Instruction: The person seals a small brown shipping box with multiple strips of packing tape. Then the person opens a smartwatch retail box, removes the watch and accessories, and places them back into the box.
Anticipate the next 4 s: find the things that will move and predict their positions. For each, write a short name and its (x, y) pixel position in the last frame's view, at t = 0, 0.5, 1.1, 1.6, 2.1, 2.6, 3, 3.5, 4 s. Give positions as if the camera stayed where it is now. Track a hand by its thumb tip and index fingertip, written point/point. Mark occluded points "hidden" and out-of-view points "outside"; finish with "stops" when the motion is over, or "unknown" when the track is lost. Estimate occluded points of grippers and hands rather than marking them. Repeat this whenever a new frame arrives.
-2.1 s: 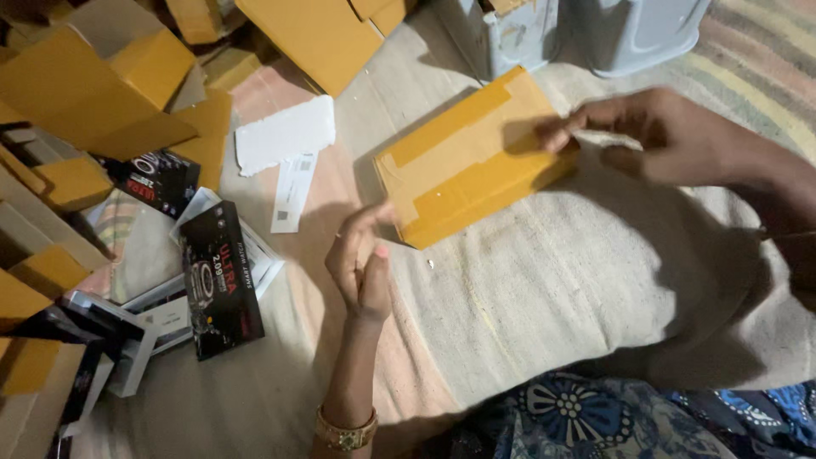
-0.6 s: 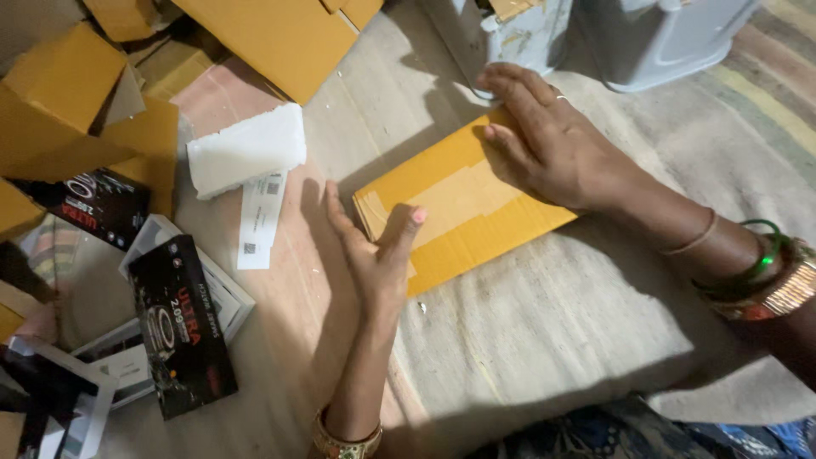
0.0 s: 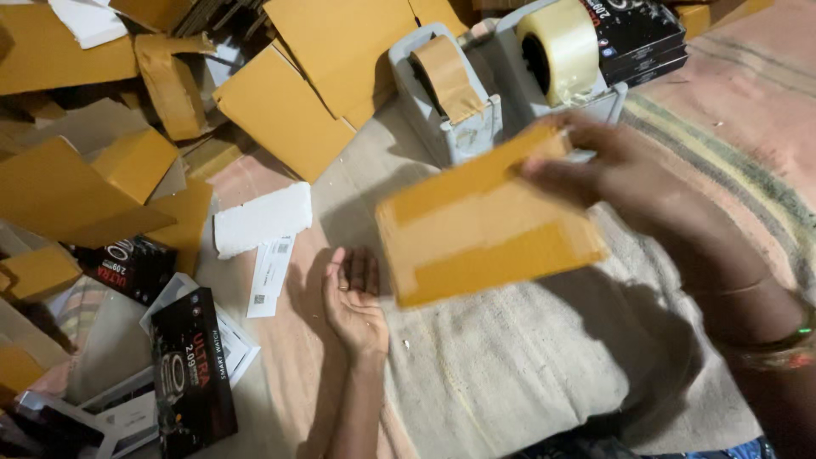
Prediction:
black ULTRA smartwatch box lid: (194, 372) (194, 372) (194, 372) (194, 372) (189, 375) (188, 340) (274, 295) (251, 255) (255, 257)
white leaflet with QR codes: hidden hidden hidden hidden hidden hidden (198, 337) (198, 337) (230, 343)
left hand: (329, 275)/(339, 253) (348, 202)/(344, 198) (337, 211)/(334, 205) (279, 221)/(273, 217) (246, 313)/(207, 316) (233, 288)/(172, 295) (268, 274)/(226, 272) (228, 261)/(206, 252) (228, 317)/(150, 331)

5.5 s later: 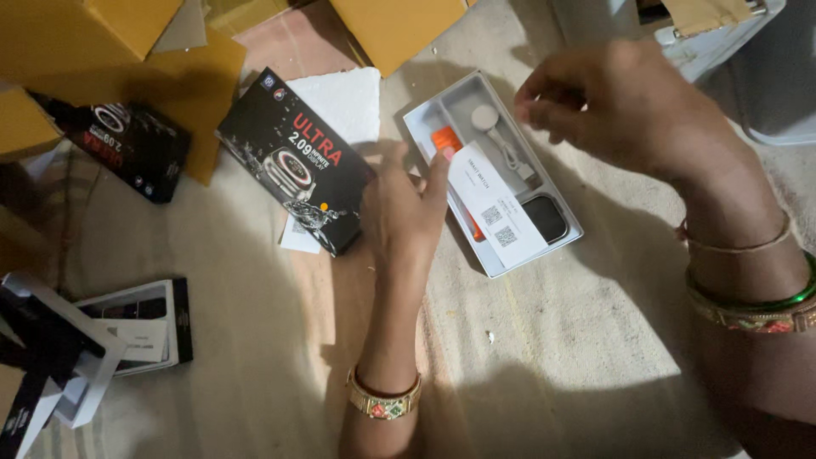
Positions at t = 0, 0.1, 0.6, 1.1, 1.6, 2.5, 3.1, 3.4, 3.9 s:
white leaflet with QR codes: (491, 204) (490, 204) (497, 215) (500, 222) (504, 231) (562, 117) (574, 107) stops
white magnetic charging cable: (500, 138) (500, 138) (484, 141) (520, 72) (492, 151) stops
smartwatch body: (546, 219) (546, 219) (546, 219) (546, 219) (546, 219) (546, 219) (546, 219) (545, 202) (548, 213)
left hand: (449, 155)/(419, 155) (449, 155)/(413, 141) (474, 179)/(448, 165) (479, 186)/(454, 168) (458, 185)/(445, 174) (458, 173)/(434, 126) (456, 173)/(440, 140) (440, 165)/(428, 135) (400, 160)/(396, 137)
right hand: (531, 109)/(530, 98) (530, 122)/(530, 109) (495, 161)/(518, 149) (518, 88)/(538, 87) (497, 161)/(525, 155) (566, 76)/(559, 59) (519, 155)/(532, 141) (529, 217)/(517, 175) (545, 244)/(532, 200)

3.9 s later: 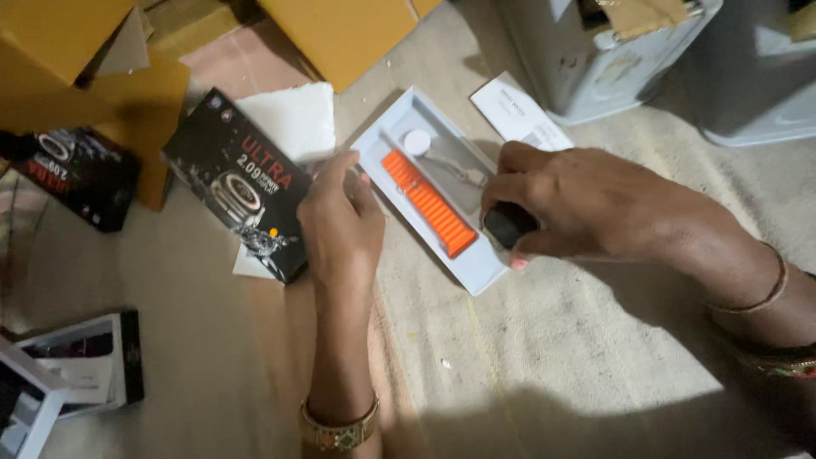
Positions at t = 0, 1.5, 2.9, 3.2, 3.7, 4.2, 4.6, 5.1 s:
smartwatch body: (509, 226) (522, 236) hidden (527, 237) stops
strip of clear tape: hidden hidden outside (712, 159) (502, 197) (514, 197) (515, 203) (491, 182)
left hand: (361, 177)/(356, 153) (412, 178)/(402, 156) (777, 4)/outside (691, 2)/outside (496, 252)/(489, 129) (494, 193)/(498, 202) (504, 185)/(495, 184) (457, 157)/(449, 161)
right hand: (511, 257)/(497, 212) (536, 237)/(507, 219) outside outside (528, 199)/(522, 184) (535, 222)/(532, 203) (545, 212)/(556, 158) (518, 196)/(520, 180)

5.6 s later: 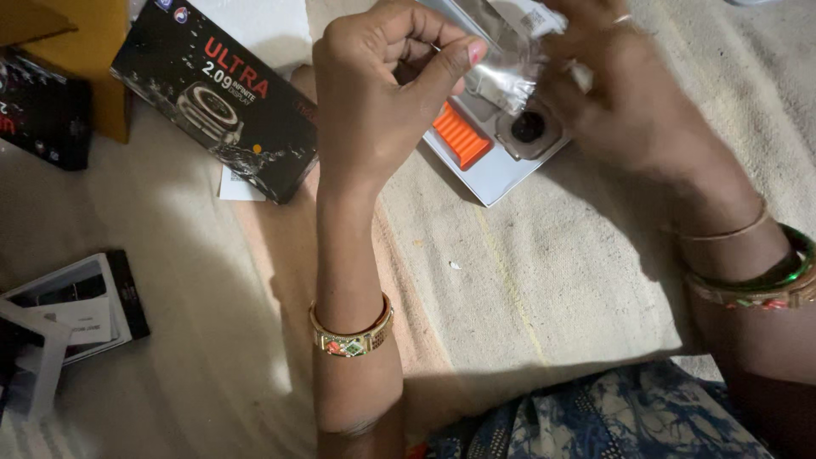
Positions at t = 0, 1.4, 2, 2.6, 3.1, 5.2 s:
strip of clear tape: (505, 74) (507, 129) (511, 119) (513, 121) (507, 111) hidden
left hand: (474, 39)/(464, 46) (496, 93)/(490, 95) (491, 91)/(479, 95) (490, 85)/(475, 72) (476, 71)/(472, 86) unknown
right hand: (537, 72)/(529, 67) (536, 135)/(532, 122) (526, 138)/(523, 119) (534, 143)/(516, 112) (532, 141)/(514, 111) unknown

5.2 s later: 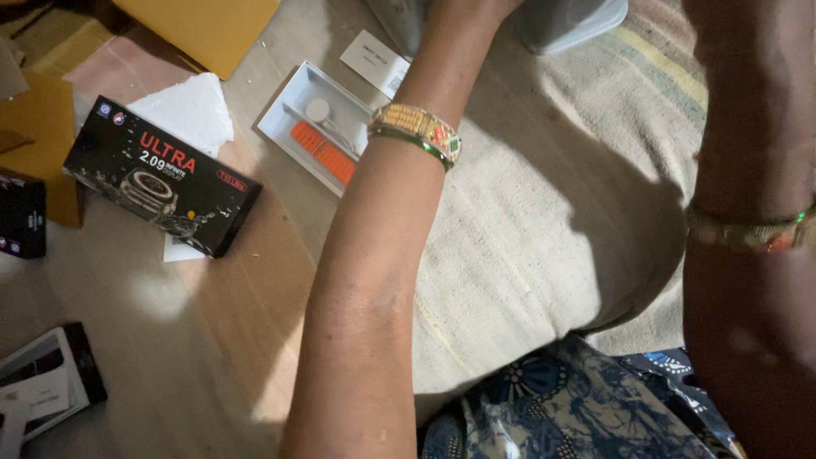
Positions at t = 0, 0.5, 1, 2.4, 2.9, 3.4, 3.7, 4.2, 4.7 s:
strip of clear tape: hidden (648, 40) (544, 30) (340, 116) (358, 124) (355, 126) (357, 126) (349, 129) (363, 137)

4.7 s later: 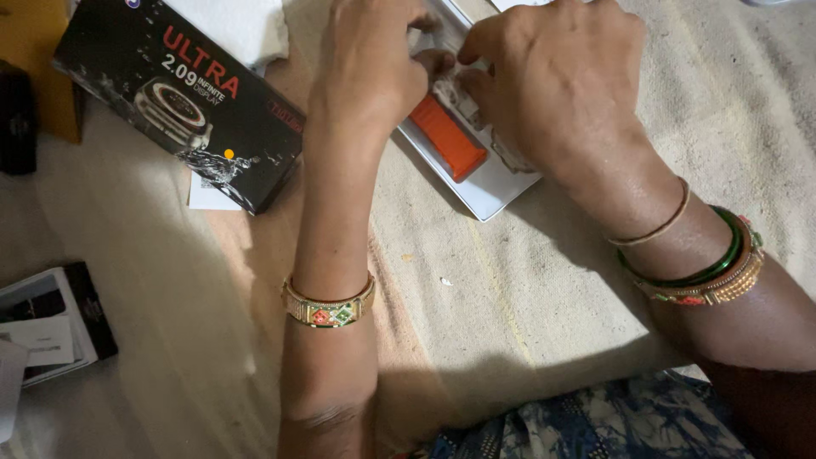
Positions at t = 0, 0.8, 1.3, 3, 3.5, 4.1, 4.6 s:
strip of clear tape: (451, 71) (437, 60) (436, 66) hidden hidden hidden hidden
strip of clear tape: hidden hidden hidden hidden outside (813, 53) (428, 27)
left hand: (427, 51)/(431, 30) (425, 64)/(431, 17) (391, 55)/(429, 25) unknown
right hand: (463, 70)/(478, 48) (463, 76)/(468, 62) (461, 99)/(466, 82) unknown

